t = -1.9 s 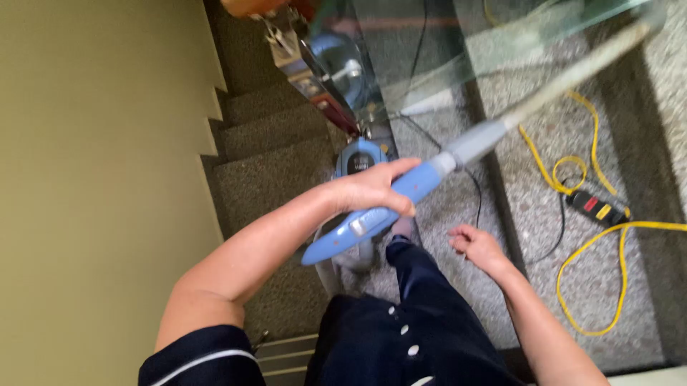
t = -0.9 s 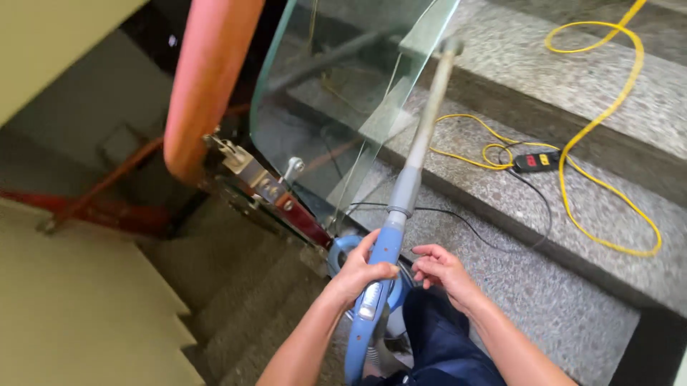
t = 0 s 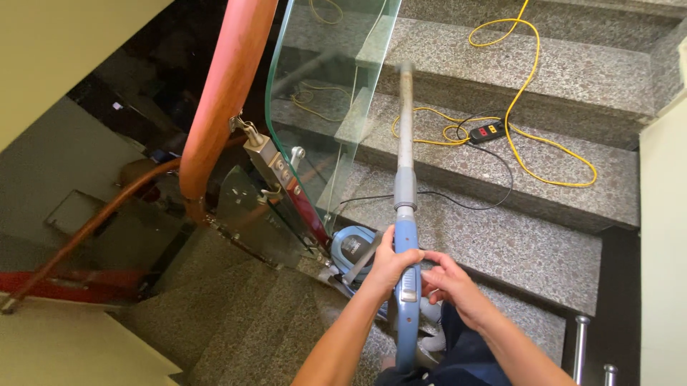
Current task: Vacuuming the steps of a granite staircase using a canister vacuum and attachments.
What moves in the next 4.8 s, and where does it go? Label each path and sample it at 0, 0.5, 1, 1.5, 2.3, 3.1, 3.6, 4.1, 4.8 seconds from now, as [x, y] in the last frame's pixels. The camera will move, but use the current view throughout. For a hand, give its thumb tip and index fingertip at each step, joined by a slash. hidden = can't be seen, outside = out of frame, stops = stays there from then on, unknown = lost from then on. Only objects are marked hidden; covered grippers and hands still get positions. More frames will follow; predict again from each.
vacuum wand with blue handle and gray hose: [405, 189] [416, 170] [435, 132] [454, 115] [564, 203] outside outside outside outside
left hand: [419, 252]/[408, 228] [442, 234]/[421, 211] [462, 199]/[432, 171] [488, 178]/[452, 156] [609, 284]/[567, 252] outside outside outside outside/[663, 250]
right hand: [427, 273]/[421, 257] [444, 272]/[445, 251] [462, 239]/[453, 220] [484, 211]/[479, 197] [582, 329]/[584, 299] outside outside outside [650, 277]/[676, 274]

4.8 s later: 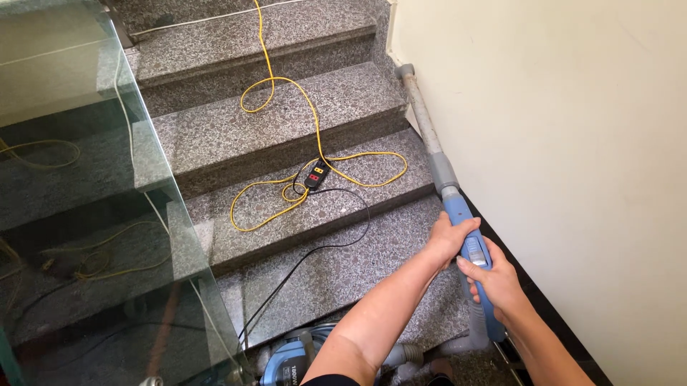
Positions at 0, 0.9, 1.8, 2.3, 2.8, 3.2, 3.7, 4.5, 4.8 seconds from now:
vacuum wand with blue handle and gray hose: [442, 170] [451, 186] [430, 138] [419, 121] [431, 164] [449, 231] [450, 210] [415, 122] [431, 126]
left hand: [477, 219]/[460, 219] [497, 245]/[469, 235] [465, 180]/[453, 179] [449, 160]/[441, 160] [470, 217]/[453, 205] [487, 311]/[479, 287] [487, 282]/[476, 263] [445, 167]/[436, 161] [465, 179]/[451, 168]
right hand: [458, 261]/[473, 238] [488, 292]/[494, 261] [462, 215]/[472, 199] [446, 192]/[458, 176] [472, 261]/[482, 237] [488, 361]/[501, 326] [485, 332]/[501, 300] [438, 203]/[446, 182] [455, 226]/[462, 194]

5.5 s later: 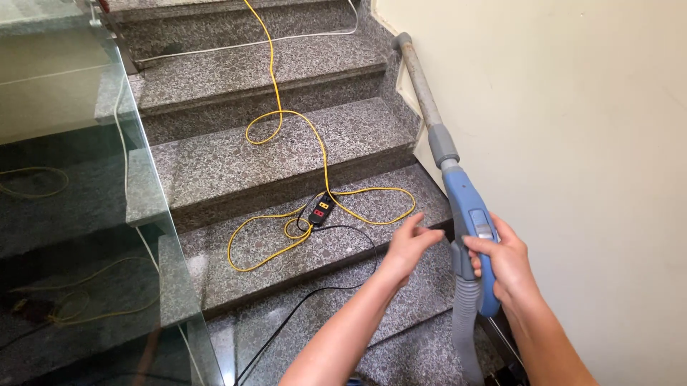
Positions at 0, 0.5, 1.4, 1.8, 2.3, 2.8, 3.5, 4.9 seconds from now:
vacuum wand with blue handle and gray hose: [442, 145] [443, 137] [416, 98] [409, 85] [414, 88] [432, 118] [437, 107] [401, 83]
left hand: [440, 235]/[423, 213] [428, 257]/[415, 237] [460, 188]/[452, 177] [455, 193]/[444, 184] [457, 195]/[436, 182] [471, 208]/[445, 192] [465, 220]/[450, 203] [402, 200]/[389, 192]
right hand: [466, 238]/[477, 210] [464, 225]/[474, 199] [429, 152]/[444, 142] [422, 136]/[438, 127] [434, 140]/[451, 130] [466, 184]/[477, 169] [474, 177]/[486, 161] [430, 134]/[437, 122]

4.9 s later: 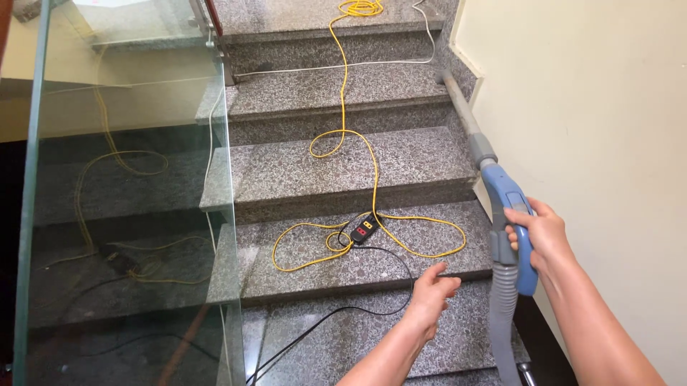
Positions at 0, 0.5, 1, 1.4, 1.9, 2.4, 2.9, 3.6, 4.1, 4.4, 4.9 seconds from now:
vacuum wand with blue handle and gray hose: [481, 149] [481, 130] [451, 108] [474, 133] [438, 181] [356, 201] [275, 148] [251, 115] [248, 135] [253, 146] [292, 170]
left hand: [458, 281]/[445, 264] [419, 264]/[408, 249] [399, 276]/[392, 268] [416, 276]/[408, 265] [393, 322]/[390, 305] [316, 316]/[322, 298] [198, 279]/[196, 261] [280, 221]/[270, 209] [308, 201]/[297, 190] [307, 214]/[299, 203] [348, 235]/[349, 224]
right hand: [506, 213]/[518, 199] [498, 178]/[506, 169] [462, 146]/[471, 139] [493, 188]/[504, 177] [449, 265]/[462, 240] [386, 299]/[402, 263] [307, 200]/[316, 177] [278, 157]/[284, 145] [287, 175]/[292, 161] [295, 193]/[297, 179] [354, 228]/[355, 207]

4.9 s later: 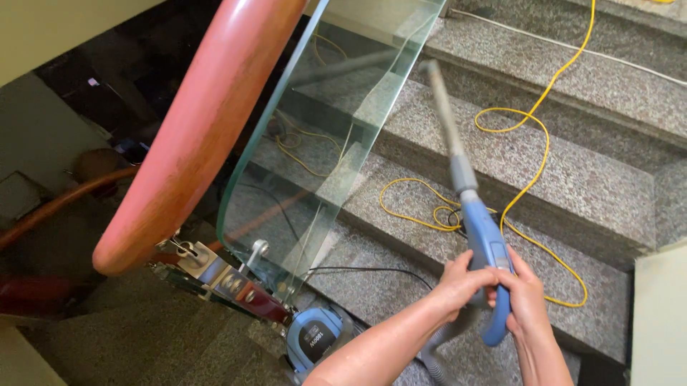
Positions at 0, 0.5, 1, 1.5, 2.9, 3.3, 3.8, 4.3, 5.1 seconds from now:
vacuum wand with blue handle and gray hose: [463, 174] [445, 166] [448, 152] [456, 179] [461, 187] [453, 166] [446, 175] [472, 130] [447, 92]
left hand: [494, 277]/[489, 260] [498, 254]/[486, 238] [504, 239]/[486, 223] [514, 271]/[480, 252] [498, 269]/[467, 254] [492, 269]/[466, 255] [501, 267]/[483, 259] [567, 208]/[536, 196] [511, 135]/[501, 129]
right hand: [494, 269]/[501, 246] [484, 228]/[484, 218] [478, 221]/[482, 203] [503, 261]/[502, 239] [516, 268]/[510, 246] [504, 240]/[499, 221] [488, 260]/[492, 240] [564, 200]/[555, 172] [502, 128]/[503, 109]

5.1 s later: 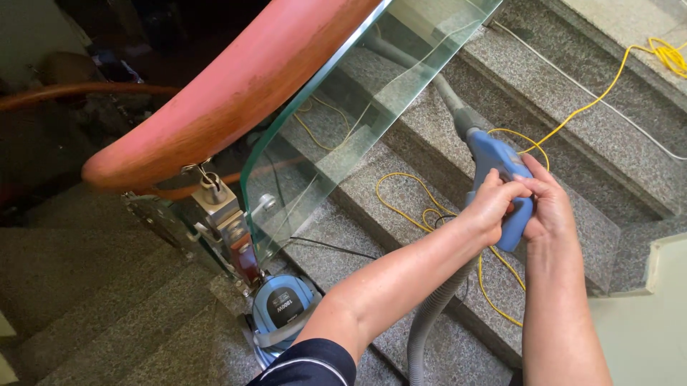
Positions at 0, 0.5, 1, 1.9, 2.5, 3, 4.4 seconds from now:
vacuum wand with blue handle and gray hose: [468, 122] [461, 165] [471, 211] [419, 207] [442, 197] [461, 208] [440, 273]
left hand: [527, 190]/[517, 178] [519, 235]/[515, 248] [503, 289]/[500, 290] [464, 253]/[471, 260] [493, 256]/[493, 256] [524, 271]/[501, 260] [514, 358]/[507, 353]
right hand: [519, 179]/[522, 155] [532, 256]/[530, 219] [559, 358]/[562, 304] [471, 308]/[480, 265] [498, 305]/[505, 261] [537, 320]/[535, 275] outside/[526, 366]

